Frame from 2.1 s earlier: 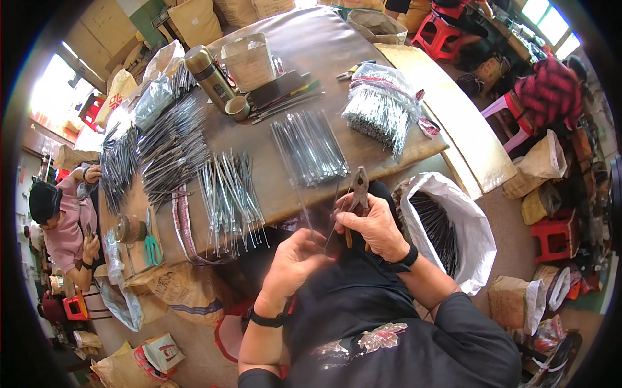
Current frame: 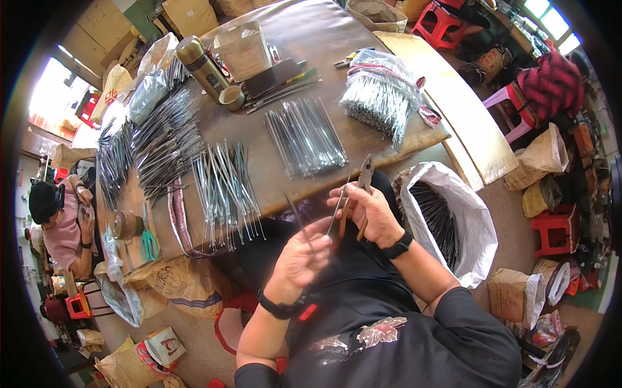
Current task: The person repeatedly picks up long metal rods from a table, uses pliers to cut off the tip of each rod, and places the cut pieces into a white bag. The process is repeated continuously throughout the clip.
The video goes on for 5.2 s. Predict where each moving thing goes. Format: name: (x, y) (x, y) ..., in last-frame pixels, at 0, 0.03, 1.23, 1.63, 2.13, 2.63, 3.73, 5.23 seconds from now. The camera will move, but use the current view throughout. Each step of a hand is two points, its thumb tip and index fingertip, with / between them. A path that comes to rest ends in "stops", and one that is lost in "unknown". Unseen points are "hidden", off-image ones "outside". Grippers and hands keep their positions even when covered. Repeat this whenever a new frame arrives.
pliers with brown handles: (362, 190) (364, 190) (343, 217) (343, 202) (349, 199) (376, 194) (421, 145) (395, 149)
long flat metal rod: (300, 224) (301, 224) (346, 213) (217, 174) hidden hidden hidden hidden
thin metal wire: (337, 209) (337, 209) (321, 204) (209, 183) hidden hidden hidden hidden
long flat metal rod: hidden hidden hidden hidden hidden (271, 144) (271, 175) (284, 184)
left hand: (327, 240)/(329, 220) (326, 240)/(329, 220) (315, 239)/(301, 218) (225, 211)/(222, 208) (266, 183)/(256, 180) (272, 177)/(266, 174) (268, 211)/(273, 197) (287, 233)/(284, 215)
right hand: (352, 185)/(345, 186) (356, 184)/(347, 187) (354, 231)/(348, 223) (348, 226)/(337, 213) (354, 226)/(338, 214) (376, 217)/(362, 206) (407, 139)/(413, 135) (384, 139)/(380, 138)

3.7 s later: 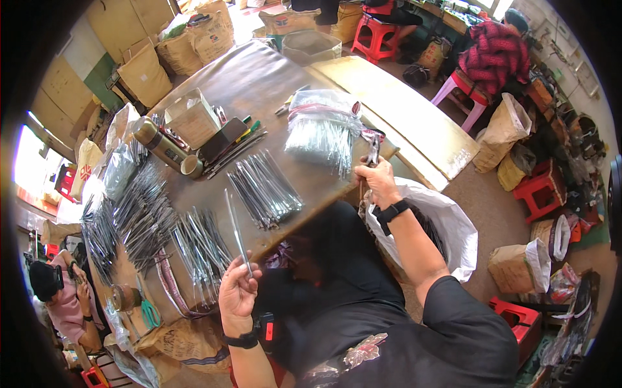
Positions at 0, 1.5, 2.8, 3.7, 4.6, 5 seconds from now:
pliers with brown handles: (370, 167) (342, 181) (325, 223) (309, 240) (315, 266) (315, 260)
long flat metal rod: (238, 233) (251, 239) (240, 252) (296, 308) (326, 311) (321, 281)
thin metal wire: hidden (324, 165) (298, 247) (299, 254) (291, 254) (289, 251)
left hand: (243, 265)/(246, 252) (264, 281)/(258, 266) (290, 286)/(284, 274) (295, 275)/(293, 275) (288, 274)/(286, 264) (275, 286)/(275, 269)
right hand: (355, 166)/(361, 160) (328, 176)/(325, 175) (303, 234)/(303, 221) (299, 259)/(299, 256) (328, 273)/(317, 263) (328, 268)/(320, 260)

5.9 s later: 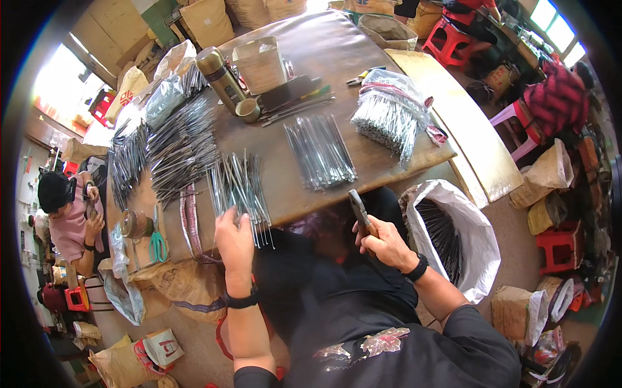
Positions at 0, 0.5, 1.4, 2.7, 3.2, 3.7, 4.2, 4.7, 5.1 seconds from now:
pliers with brown handles: (362, 215) (368, 221) (427, 164) (404, 172) (374, 207) (374, 209) (383, 205) (366, 215) (359, 217)
long flat metal rod: hidden (295, 156) (283, 185) (288, 204) (297, 198) (274, 210) (274, 215) (311, 219) (311, 261)
thin metal wire: hidden hidden hidden (391, 158) (353, 215) (352, 218) (341, 219) (345, 220) (344, 223)
left hand: (244, 214)/(238, 206) (301, 177)/(290, 180) (283, 205)/(284, 200) (294, 237)/(295, 232) (315, 245)/(310, 234) (316, 247)/(308, 240) (316, 252)/(310, 244) (334, 266)/(334, 253) (314, 239)/(324, 253)
right hand: (365, 239)/(357, 231) (373, 247)/(362, 238) (416, 169)/(416, 166) (396, 157)/(393, 161) (350, 215)/(354, 211) (345, 224)/(348, 221) (352, 210)/(355, 200) (345, 226)/(348, 220) (338, 232)/(342, 229)

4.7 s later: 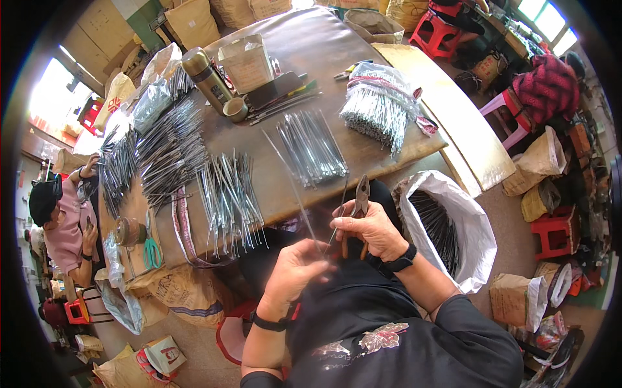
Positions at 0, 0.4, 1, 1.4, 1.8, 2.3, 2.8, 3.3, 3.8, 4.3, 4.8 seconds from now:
pliers with brown handles: (360, 209) (353, 211) (360, 220) (341, 238) (342, 233) (341, 207) (356, 204) (376, 201) (417, 170) (401, 140) (410, 161)
long flat metal rod: (304, 215) (306, 258) (344, 261) (349, 259) (354, 239) (227, 182) hidden hidden hidden hidden hidden
thin metal wire: (338, 215) (337, 218) (328, 219) (322, 219) (322, 214) (224, 192) hidden hidden hidden hidden hidden
long flat metal rod: hidden hidden hidden hidden hidden hidden hidden (273, 158) (274, 166) (284, 177) (264, 196)
left hand: (329, 262)/(329, 249) (308, 236)/(319, 249) (317, 243)/(316, 234) (309, 243)/(311, 232) (311, 246)/(306, 230) (235, 214)/(235, 209) (277, 193)/(269, 183) (290, 182)/(277, 177) (277, 192)/(276, 187) (286, 217)/(285, 204) (266, 231)/(265, 218)
right hand: (338, 221)/(341, 215) (332, 228)/(335, 225) (362, 239)/(343, 229) (355, 249)/(337, 223) (354, 243)/(347, 234) (347, 228)/(337, 216) (360, 232)/(344, 218) (377, 225)/(364, 214) (417, 174)/(407, 167) (390, 144)/(400, 142) (414, 141)/(407, 141)

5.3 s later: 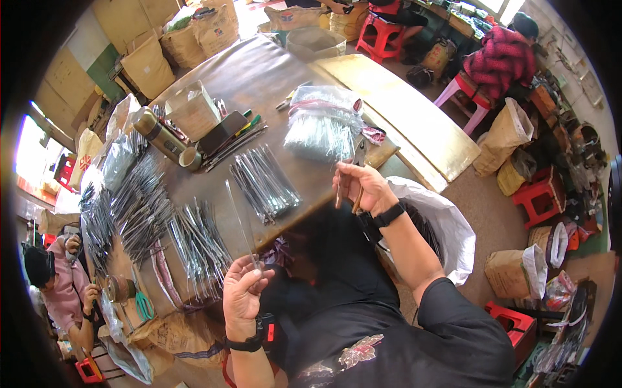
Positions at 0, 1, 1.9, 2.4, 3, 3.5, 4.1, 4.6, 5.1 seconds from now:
pliers with brown handles: (354, 175) (311, 233) (316, 229) (316, 236) (315, 257) (312, 254) (307, 230) (335, 215) (354, 206)
long flat metal rod: (244, 226) (238, 243) (282, 249) (282, 284) (326, 285) (329, 280) (192, 234) hidden hidden
thin metal wire: (339, 179) (299, 242) (304, 248) (294, 242) (291, 243) (289, 241) (188, 240) hidden hidden
left hand: (257, 271)/(252, 256) (283, 274)/(278, 267) (302, 283)/(302, 272) (290, 269)/(284, 267) (283, 269)/(282, 256) (281, 268)/(277, 255) (206, 260)/(200, 255) (220, 245)/(208, 241) (253, 215)/(251, 214)
right hand: (341, 165)/(341, 166) (292, 249)/(294, 236) (303, 247)/(303, 242) (303, 244)/(298, 247) (327, 273)/(303, 249) (324, 260)/(318, 254) (315, 249)/(302, 240) (338, 237)/(324, 226) (355, 227)/(345, 219)

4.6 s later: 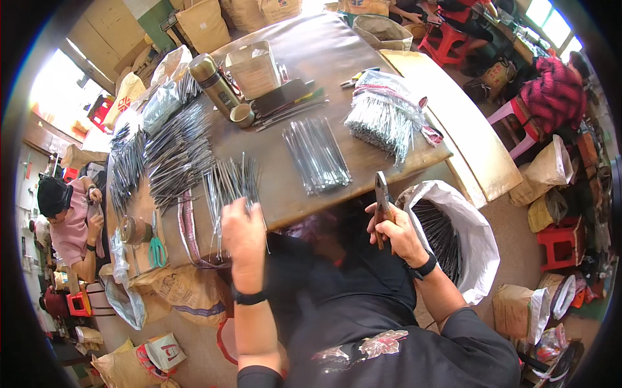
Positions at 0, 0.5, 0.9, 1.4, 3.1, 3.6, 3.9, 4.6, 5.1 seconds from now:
pliers with brown handles: (382, 204) (402, 199) (438, 156) (421, 142) (364, 216) (361, 221) (344, 229) (358, 218) (342, 223)
long flat metal rod: hidden (289, 164) (274, 186) (275, 193) (288, 229) (274, 229) (266, 228) (310, 227) (275, 272)
thin metal wire: hidden hidden hidden hidden (364, 201) (359, 213) (345, 219) (340, 239) (330, 242)
left hand: (257, 207)/(245, 201) (296, 185)/(294, 183) (268, 221)/(273, 206) (279, 234)/(277, 215) (325, 266)/(315, 256) (325, 263)/(312, 259) (317, 263)/(307, 256) (333, 277)/(334, 259) (310, 251)/(315, 261)
right hand: (380, 226)/(368, 211) (399, 220)/(391, 210) (433, 162)/(430, 155) (417, 153)/(420, 148) (343, 230)/(347, 224) (335, 238)/(341, 233) (323, 245)/(328, 231) (342, 232)/(338, 222) (327, 238)/(329, 228)

